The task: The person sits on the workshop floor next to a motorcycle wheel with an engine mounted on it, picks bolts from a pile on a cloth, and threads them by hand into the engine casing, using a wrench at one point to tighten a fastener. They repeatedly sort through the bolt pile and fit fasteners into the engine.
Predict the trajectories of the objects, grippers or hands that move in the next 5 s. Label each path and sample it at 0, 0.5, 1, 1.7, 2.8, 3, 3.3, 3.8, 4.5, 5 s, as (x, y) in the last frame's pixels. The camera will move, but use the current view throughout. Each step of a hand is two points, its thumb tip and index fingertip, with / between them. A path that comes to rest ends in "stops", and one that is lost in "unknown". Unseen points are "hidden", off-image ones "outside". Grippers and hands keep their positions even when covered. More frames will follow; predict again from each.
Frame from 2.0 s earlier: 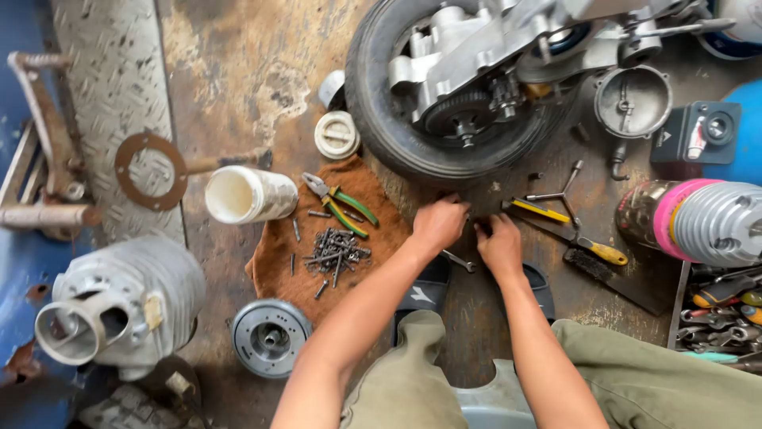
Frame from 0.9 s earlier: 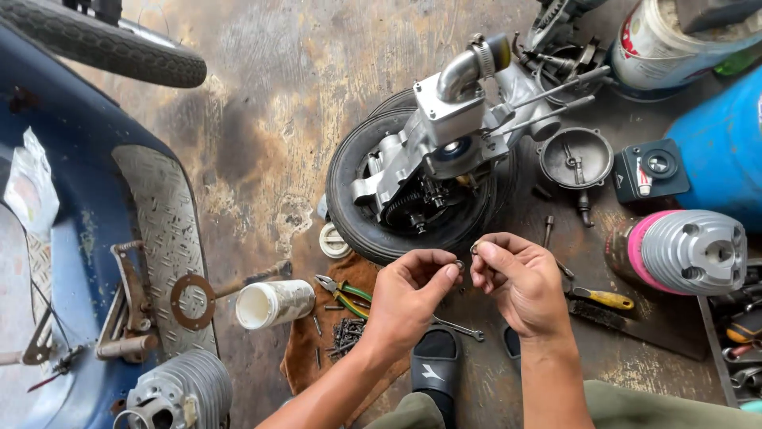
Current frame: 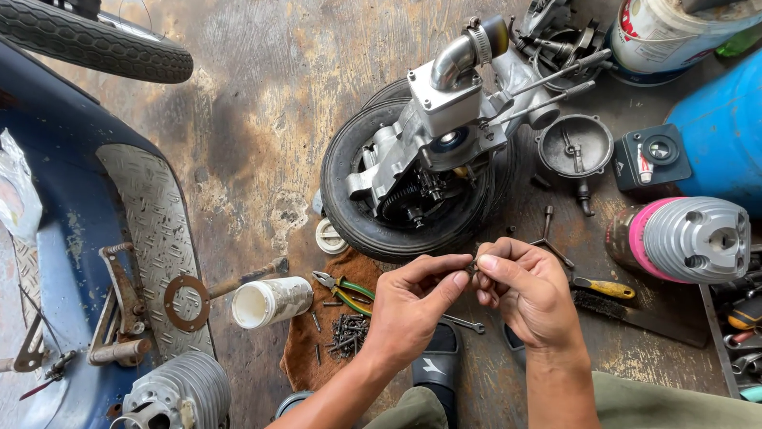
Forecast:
small metal nut: (474, 266) (474, 266) (475, 262) (473, 248) hidden hidden (458, 258) hidden hidden hidden
small dark metal washer: (469, 268) (470, 268) (471, 265) (466, 253) hidden hidden hidden hidden hidden hidden
left hand: (462, 282)/(467, 262) (463, 278)/(470, 257) (465, 275)/(475, 254) (458, 267)/(465, 248) (398, 279)/(402, 269) (409, 289)/(411, 282) (433, 284)/(427, 282) (446, 278)/(439, 274) (371, 298)/(373, 289) (345, 316)/(344, 308)
right hand: (491, 262)/(487, 268) (494, 257)/(479, 258) (492, 254)/(479, 257) (467, 270)/(473, 258) (493, 237)/(488, 232) (477, 252)/(473, 247) (469, 263)/(466, 260) (464, 268)/(461, 264) (407, 301)/(399, 295) (399, 319)/(406, 312)

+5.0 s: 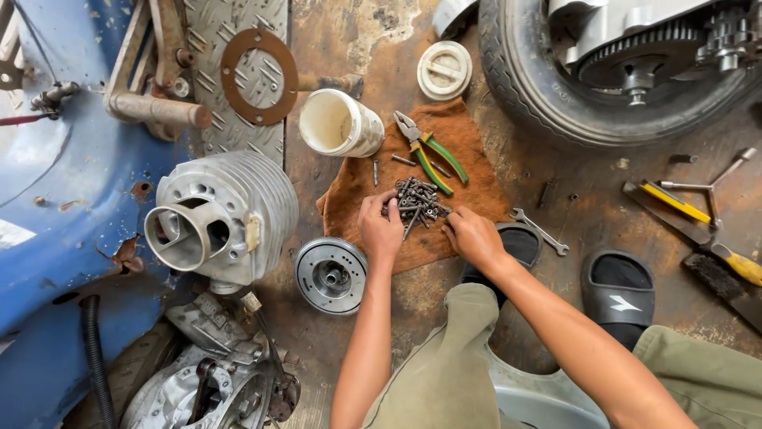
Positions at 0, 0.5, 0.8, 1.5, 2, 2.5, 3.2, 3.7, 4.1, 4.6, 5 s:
left hand: (394, 203)/(396, 193) (403, 201)/(405, 193) (403, 197)/(402, 183) (416, 205)/(420, 202) (397, 188)/(401, 182) (396, 173)/(401, 170) (382, 195)/(384, 196) (405, 201)/(406, 197) (400, 201)/(404, 195) (405, 201)/(407, 195) (411, 207)/(417, 200)
right hand: (444, 229)/(453, 225) (449, 220)/(455, 216) (458, 207)/(457, 201) (446, 191)/(446, 194) (444, 198)/(446, 194) (446, 172)/(434, 170) (425, 192)/(424, 179) (432, 189)/(432, 185) (423, 207)/(429, 200) (442, 204)/(446, 200) (442, 203)/(436, 196)

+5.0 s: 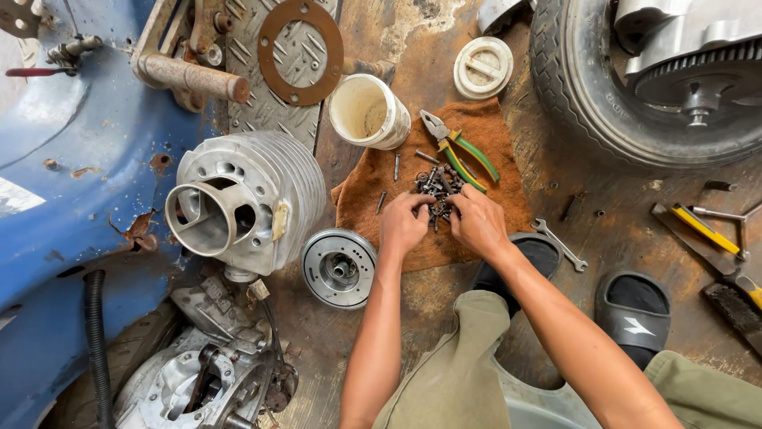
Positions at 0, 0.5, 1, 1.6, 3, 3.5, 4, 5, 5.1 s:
left hand: (426, 209)/(432, 202) (427, 216)/(435, 206) (427, 214)/(430, 209) (439, 207)/(442, 201) (419, 202)/(419, 200) (417, 200)/(417, 199) (422, 208)/(427, 205) stops

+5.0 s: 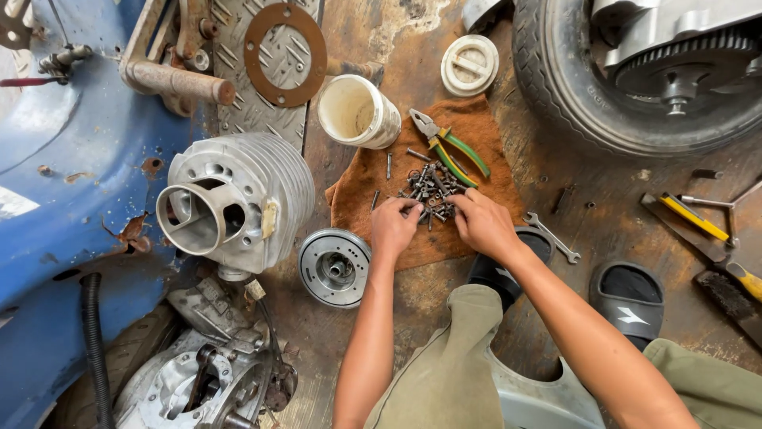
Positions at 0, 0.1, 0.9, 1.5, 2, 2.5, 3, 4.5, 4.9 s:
small thin metal washer: hidden hidden hidden hidden (469, 188) outside outside outside outside
left hand: (418, 210)/(416, 206) (422, 211)/(420, 207) (422, 211)/(420, 208) (421, 209)/(420, 205) (459, 192)/(467, 185) outside outside outside outside
right hand: (459, 213)/(450, 202) (454, 213)/(443, 205) (444, 202)/(444, 207) (446, 201)/(445, 205) (477, 195)/(471, 194) (741, 156)/(738, 148) outside outside outside

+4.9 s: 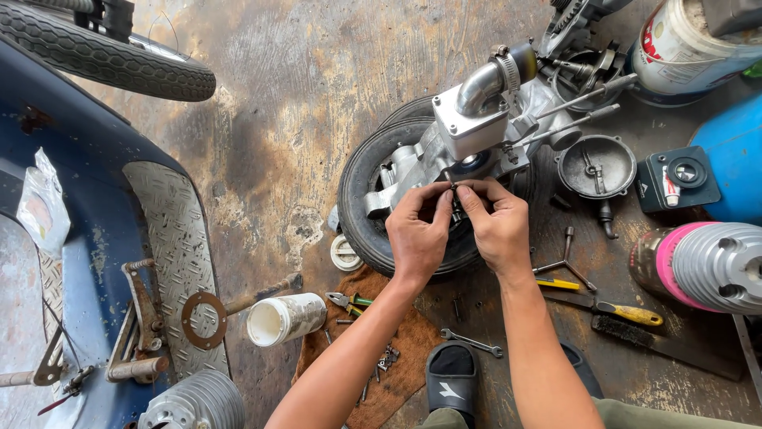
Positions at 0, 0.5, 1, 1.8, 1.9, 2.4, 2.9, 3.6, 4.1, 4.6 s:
left hand: (448, 193)/(448, 183) (450, 193)/(448, 184) (446, 189)/(446, 181) (449, 187)/(444, 184) (450, 183)/(445, 183) (441, 181)/(444, 181) (433, 170)/(452, 174) (421, 166)/(452, 174) stops
right hand: (458, 190)/(455, 190) (460, 187)/(456, 189) (499, 195)/(498, 183) (467, 199)/(471, 192) (464, 201)/(471, 192) (456, 197)/(465, 194) (457, 196)/(467, 194) (458, 190)/(460, 203) (455, 191)/(459, 199) (456, 189)/(459, 205)

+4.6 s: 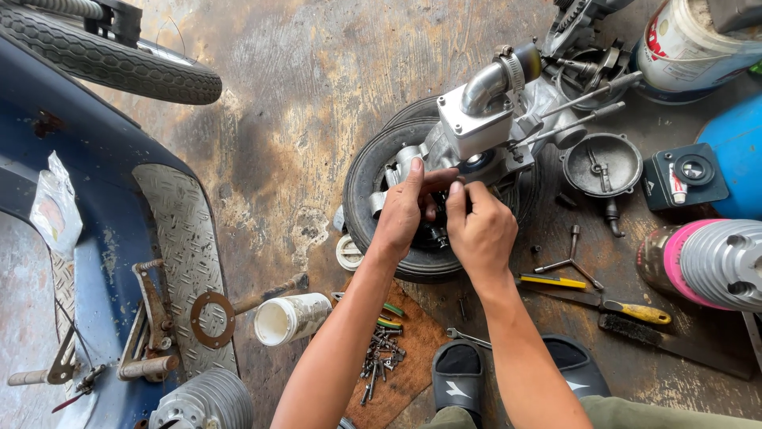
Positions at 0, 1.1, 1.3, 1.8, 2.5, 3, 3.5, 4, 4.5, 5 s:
right hand: (457, 185)/(461, 201) (448, 203)/(461, 185) (447, 207)/(468, 187) (454, 180)/(458, 191) (460, 182)/(458, 195) (444, 191)/(461, 189) (449, 194)/(466, 193) (458, 181)/(451, 197) (457, 184)/(454, 194) (452, 186)/(457, 185)

